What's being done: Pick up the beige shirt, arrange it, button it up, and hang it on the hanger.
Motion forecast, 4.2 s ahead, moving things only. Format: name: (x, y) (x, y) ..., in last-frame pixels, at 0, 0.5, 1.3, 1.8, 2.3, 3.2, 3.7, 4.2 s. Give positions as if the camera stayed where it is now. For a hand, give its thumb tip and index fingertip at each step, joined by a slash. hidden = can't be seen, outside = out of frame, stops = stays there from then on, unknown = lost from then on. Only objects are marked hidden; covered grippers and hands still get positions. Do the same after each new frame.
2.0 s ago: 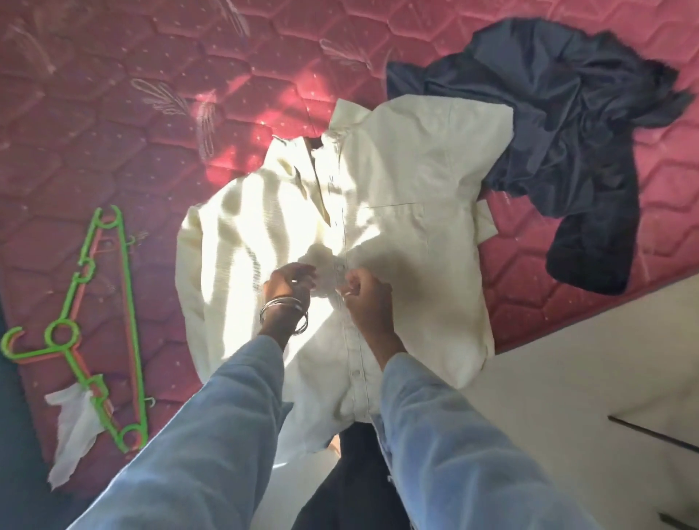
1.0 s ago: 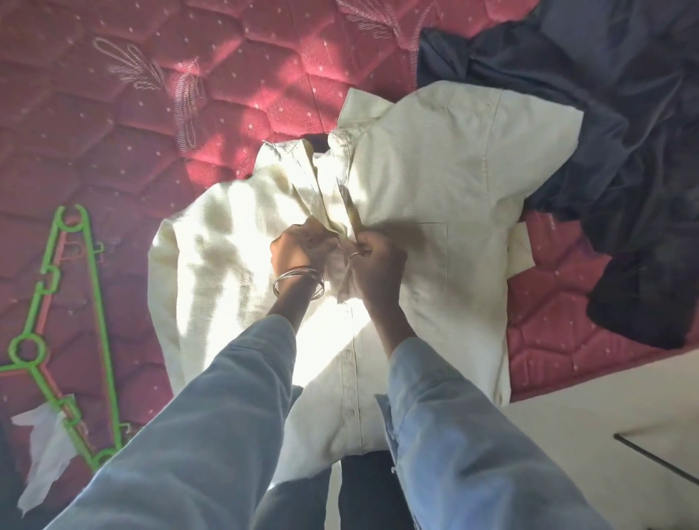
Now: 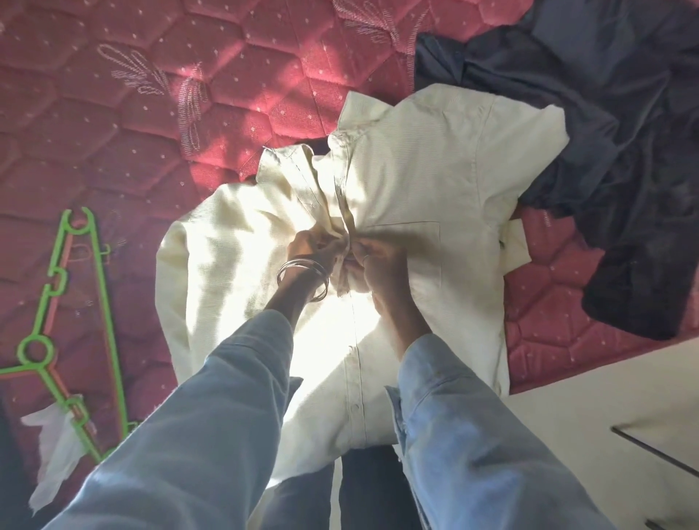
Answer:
beige shirt: (349, 275) (345, 279) (346, 285) (348, 289) (333, 270) (343, 295) (334, 314) (337, 304)
left hand: (347, 239)/(341, 245) (345, 244)/(341, 260) (207, 264)/(170, 285) (187, 179)/(244, 194) (176, 191)/(189, 186) (246, 335)/(222, 340) (270, 272)/(279, 236) (302, 198)/(304, 175)
right hand: (355, 249)/(346, 244) (338, 250)/(346, 247) (440, 260)/(460, 242) (356, 129)/(382, 90) (417, 118)/(407, 100) (495, 318)/(510, 316) (374, 263)/(379, 267) (370, 206)/(375, 210)

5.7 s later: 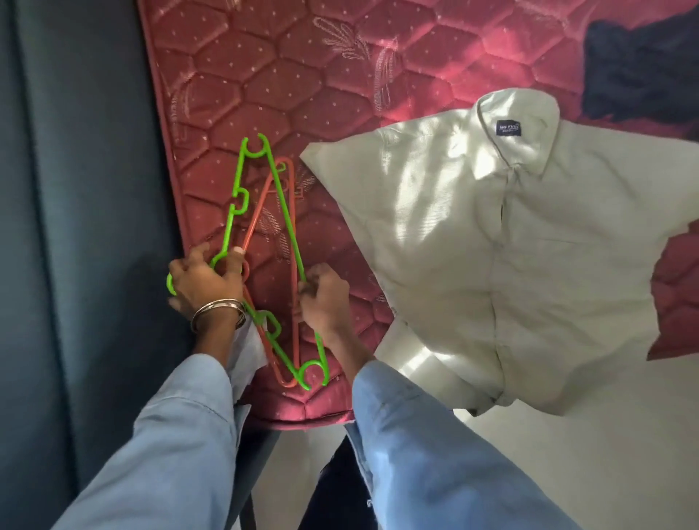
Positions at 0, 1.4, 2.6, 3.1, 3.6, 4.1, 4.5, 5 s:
beige shirt: (500, 251) (500, 251) (518, 238) (523, 241) (516, 246) (522, 218) (509, 219) (480, 241)
green plastic hanger: (262, 268) (564, 56) (517, 93) (535, 135) (537, 146) (502, 81) (490, 124) (490, 124)
left hand: (236, 250)/(208, 247) (474, 44)/(440, 58) (438, 105)/(447, 99) (440, 99)/(437, 90) (407, 101)/(402, 89) (475, 62)/(480, 50) (428, 123)/(402, 112) (406, 221)/(401, 240)
right hand: (308, 289)/(304, 283) (629, 1)/outside (572, 60)/(573, 51) (600, 111)/(591, 105) (592, 129)/(578, 131) (526, 55)/(515, 59) (556, 67)/(563, 23) (596, 254)/(628, 264)

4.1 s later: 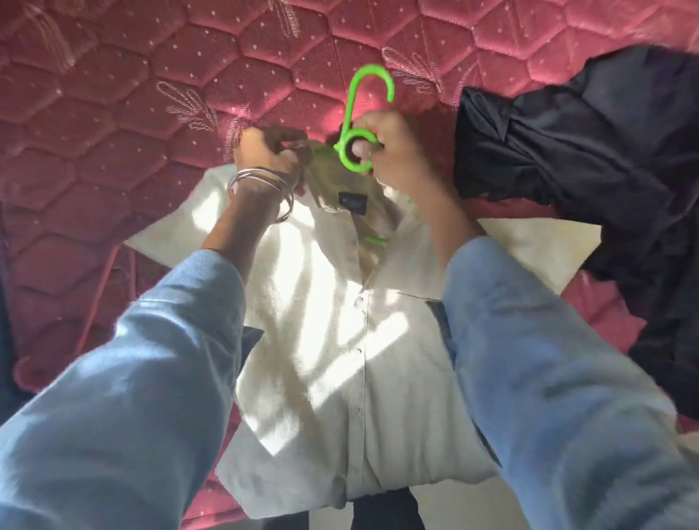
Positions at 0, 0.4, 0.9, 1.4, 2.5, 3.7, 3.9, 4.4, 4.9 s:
beige shirt: (360, 328) (352, 323) (359, 325) (344, 365) (342, 354) (339, 351) stops
green plastic hanger: (360, 158) (355, 202) stops
left hand: (302, 155)/(307, 141) (261, 218)/(235, 203) (241, 326)/(245, 340) (229, 368)/(186, 343) (350, 298)/(344, 298) (328, 290)/(342, 270) (332, 283)/(330, 269) (347, 250)/(341, 250) (341, 248)/(348, 243)
right hand: (355, 150)/(351, 149) (393, 160)/(397, 112) (462, 351)/(498, 361) (461, 403)/(473, 394) (357, 316)/(349, 303) (348, 304)/(344, 300) (353, 304)/(347, 305) (378, 269)/(368, 264) (353, 258)/(359, 256)

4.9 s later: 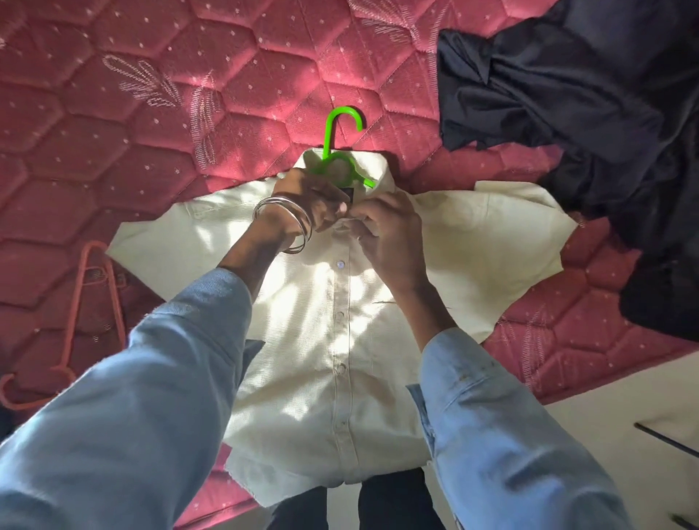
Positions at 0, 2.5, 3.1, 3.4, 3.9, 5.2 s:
beige shirt: (343, 317) (346, 316) (348, 308) (346, 310) (361, 349) hidden
green plastic hanger: (339, 164) (339, 164) (347, 161) (357, 162) (421, 50) hidden
left hand: (332, 216)/(339, 210) (314, 192)/(306, 162) (224, 228)/(204, 184) (209, 232)/(198, 187) (193, 104)/(167, 107) unknown
right hand: (347, 222)/(353, 220) (384, 149)/(382, 158) (351, 154)/(353, 137) (373, 146)/(370, 128) (424, 24)/outside unknown

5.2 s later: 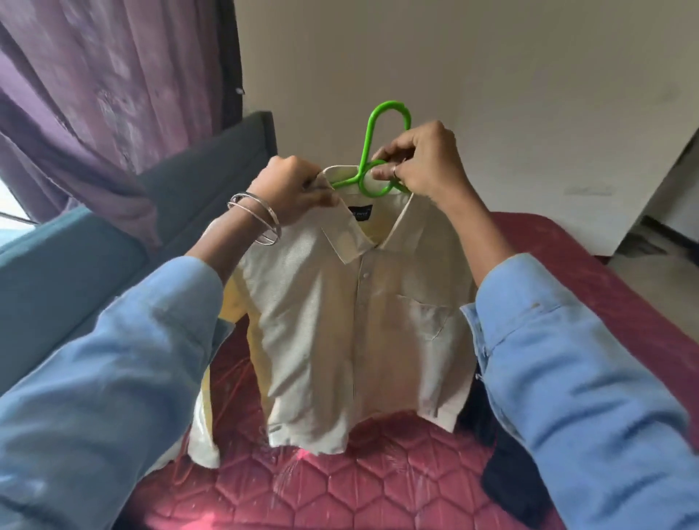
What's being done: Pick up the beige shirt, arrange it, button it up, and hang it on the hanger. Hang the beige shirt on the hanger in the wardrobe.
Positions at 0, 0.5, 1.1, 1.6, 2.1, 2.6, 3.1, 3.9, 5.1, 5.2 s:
beige shirt: (358, 311) (237, 381) hidden hidden hidden hidden hidden hidden hidden hidden
green plastic hanger: (375, 177) (177, 146) hidden hidden hidden hidden hidden hidden hidden hidden
left hand: (338, 196)/(315, 196) (149, 184)/(121, 183) unknown
right hand: (367, 176)/(374, 159) (168, 137)/(162, 108) unknown

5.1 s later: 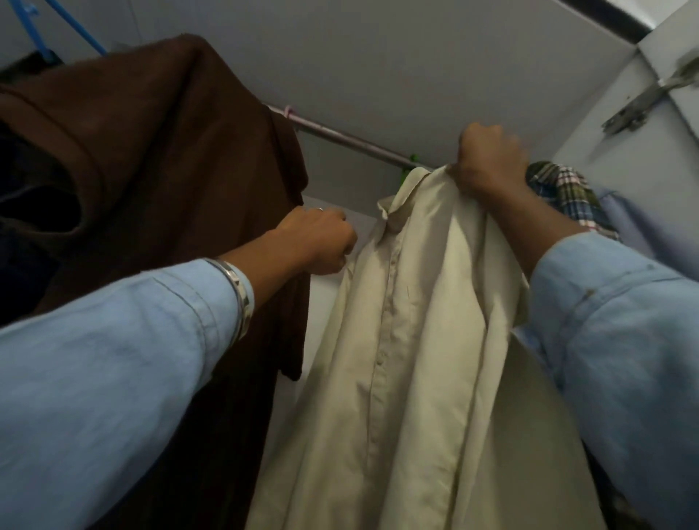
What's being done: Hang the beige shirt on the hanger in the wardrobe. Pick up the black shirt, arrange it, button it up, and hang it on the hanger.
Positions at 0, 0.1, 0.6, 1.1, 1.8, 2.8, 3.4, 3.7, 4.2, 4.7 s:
beige shirt: (410, 361) (418, 370) (434, 452) (447, 508) (447, 508) hidden hidden hidden hidden hidden
green plastic hanger: (408, 169) (408, 171) (401, 183) (401, 183) hidden hidden hidden hidden hidden hidden
left hand: (347, 257)/(350, 247) (352, 263)/(357, 251) (355, 365)/(377, 331) outside unknown
right hand: (462, 158)/(470, 149) (456, 157)/(477, 148) (537, 288)/(568, 246) outside unknown

